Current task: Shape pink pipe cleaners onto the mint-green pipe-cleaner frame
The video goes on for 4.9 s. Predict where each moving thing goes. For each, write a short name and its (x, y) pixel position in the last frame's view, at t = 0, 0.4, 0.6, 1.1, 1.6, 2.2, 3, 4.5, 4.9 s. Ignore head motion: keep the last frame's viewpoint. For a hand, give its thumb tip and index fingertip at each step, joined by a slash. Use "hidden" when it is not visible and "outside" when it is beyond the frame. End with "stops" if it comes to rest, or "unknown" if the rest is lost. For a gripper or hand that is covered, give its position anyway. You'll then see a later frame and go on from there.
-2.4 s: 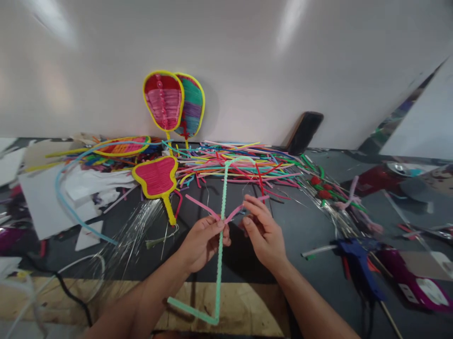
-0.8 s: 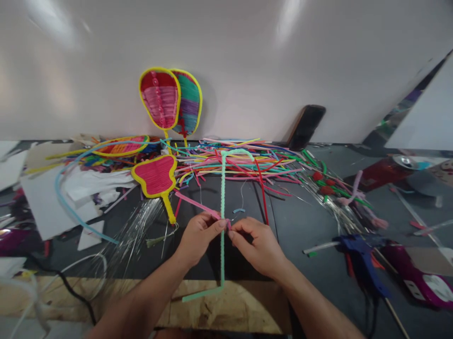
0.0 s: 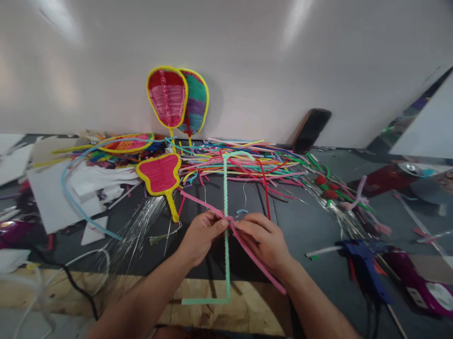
mint-green pipe-cleaner frame: (226, 224) (227, 228) (228, 231) (229, 228) (235, 232) (229, 239) (238, 247) (227, 232) (235, 234)
pink pipe cleaners: (231, 221) (231, 223) (230, 224) (234, 224) (239, 229) (234, 226) (243, 245) (234, 229) (241, 239)
left hand: (230, 220)/(228, 219) (232, 223)/(228, 222) (233, 223)/(228, 225) (235, 226)/(235, 227) (241, 235)/(235, 241) (235, 229)/(232, 233) (245, 250)/(243, 251) (236, 231)/(229, 232) (242, 243)/(234, 245)
right hand: (241, 231)/(231, 225) (239, 238)/(229, 234) (237, 238)/(228, 236) (243, 231)/(237, 231) (245, 221)/(250, 222) (255, 210)/(252, 208) (246, 221)/(248, 230) (245, 230)/(242, 229) (247, 223)/(250, 229)

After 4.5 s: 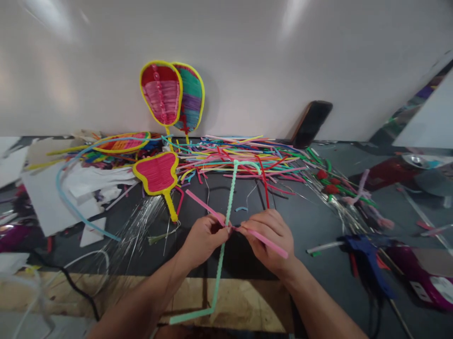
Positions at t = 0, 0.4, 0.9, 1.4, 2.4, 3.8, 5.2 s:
pink pipe cleaners: (233, 228) (240, 238) (234, 220) (235, 223) (232, 222) (239, 230) (232, 226)
left hand: (235, 229)/(228, 231) (241, 242)/(233, 244) (229, 220)/(230, 224) (235, 226)/(232, 226) (231, 220)/(229, 222) (238, 233)/(232, 238) (228, 222)/(230, 226)
right hand: (243, 228)/(240, 228) (246, 221)/(249, 228) (251, 213)/(252, 214) (237, 224)/(240, 223) (234, 224)/(232, 219) (246, 215)/(246, 217) (247, 214)/(245, 212)

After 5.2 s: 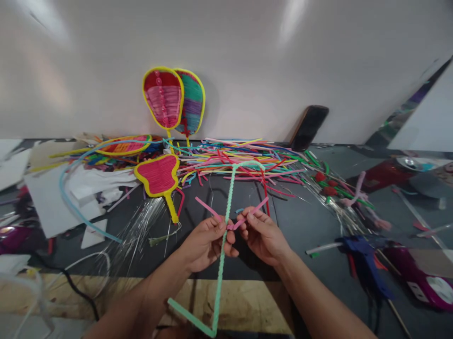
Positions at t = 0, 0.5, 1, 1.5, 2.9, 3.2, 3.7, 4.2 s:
mint-green pipe-cleaner frame: (224, 237) (219, 224) (213, 220) (224, 223) (232, 226) (226, 222) (223, 223) (224, 230)
pink pipe cleaners: (233, 227) (229, 221) (224, 215) (233, 227) (237, 223) (234, 221) (231, 220) (233, 227)
left hand: (228, 223)/(230, 227) (227, 219)/(223, 226) (223, 213)/(220, 218) (233, 227)/(224, 230) (240, 233)/(237, 229) (233, 221)/(232, 225) (228, 218)/(226, 222) (231, 225)/(230, 230)
right hand: (247, 215)/(245, 213) (241, 217)/(239, 216) (237, 228)/(231, 226) (243, 222)/(237, 221) (242, 216)/(240, 224) (247, 211)/(251, 200) (242, 226)/(237, 224) (242, 223)/(240, 225)

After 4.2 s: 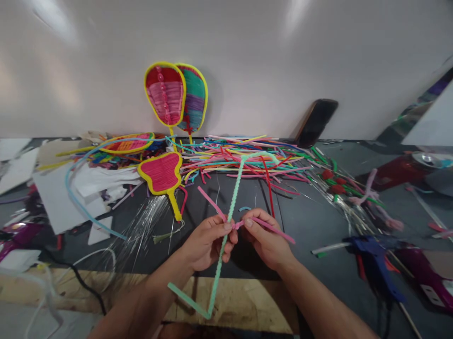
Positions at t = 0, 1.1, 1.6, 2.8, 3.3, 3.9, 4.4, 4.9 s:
mint-green pipe-cleaner frame: (227, 229) (230, 227) (231, 224) (231, 224) (231, 222) (231, 222) (231, 224) (226, 217)
pink pipe cleaners: (236, 226) (236, 224) (236, 226) (237, 226) (236, 223) (236, 224) (237, 225) (234, 217)
left hand: (234, 224)/(233, 228) (236, 223)/(236, 225) (237, 225)/(236, 229) (237, 225)/(237, 228) (236, 222)/(236, 225) (239, 224)/(238, 228) (237, 222)/(237, 227) (231, 216)/(229, 218)
right hand: (245, 221)/(244, 224) (240, 227)/(243, 224) (241, 231)/(245, 228) (242, 224)/(242, 225) (240, 226)/(242, 223) (239, 229)/(244, 228) (246, 222)/(245, 223) (241, 223)/(240, 222)

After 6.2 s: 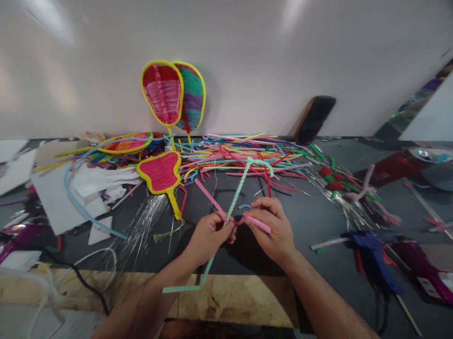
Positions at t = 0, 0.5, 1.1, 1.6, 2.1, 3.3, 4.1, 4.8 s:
mint-green pipe-cleaner frame: (227, 221) (224, 220) (225, 236) (233, 225) (217, 213) (227, 218) (225, 221) (221, 218)
pink pipe cleaners: (237, 223) (234, 220) (240, 237) (242, 235) (229, 212) (237, 219) (236, 220) (234, 217)
left hand: (240, 223)/(236, 226) (236, 220)/(232, 224) (240, 236)/(241, 240) (241, 236)/(240, 236) (227, 212)/(225, 214) (239, 222)/(236, 221) (239, 225)/(236, 226) (235, 220)/(231, 220)
right hand: (250, 218)/(244, 216) (262, 205)/(258, 204) (250, 224)/(244, 224) (244, 218)/(248, 223) (240, 224)/(240, 226) (244, 216)/(242, 209) (241, 217)/(240, 219) (249, 209)/(244, 209)

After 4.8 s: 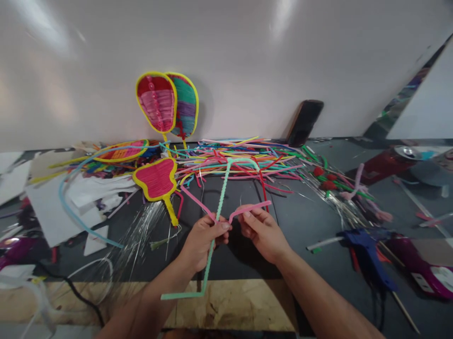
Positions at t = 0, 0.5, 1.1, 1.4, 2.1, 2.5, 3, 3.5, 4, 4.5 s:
mint-green pipe-cleaner frame: (217, 223) (223, 223) (223, 225) (220, 224) (226, 230) (227, 230) (219, 231) (214, 221) (225, 230) (225, 227)
pink pipe cleaners: (229, 221) (235, 224) (237, 226) (234, 223) (237, 231) (239, 231) (232, 229) (225, 221) (237, 234) (236, 232)
left hand: (231, 225)/(227, 224) (236, 227)/(233, 225) (233, 221)/(235, 228) (230, 218)/(232, 222) (240, 232)/(234, 228) (241, 233)/(235, 230) (233, 229)/(230, 226) (225, 221)/(220, 218) (237, 234)/(232, 231) (237, 234)/(231, 230)
right hand: (243, 213)/(239, 213) (245, 208)/(244, 205) (243, 209)/(242, 210) (247, 206)/(243, 207) (248, 210)/(250, 209) (248, 207)/(270, 194) (255, 203)/(250, 199) (248, 204)/(247, 210) (253, 205)/(251, 202) (242, 215)/(243, 216)

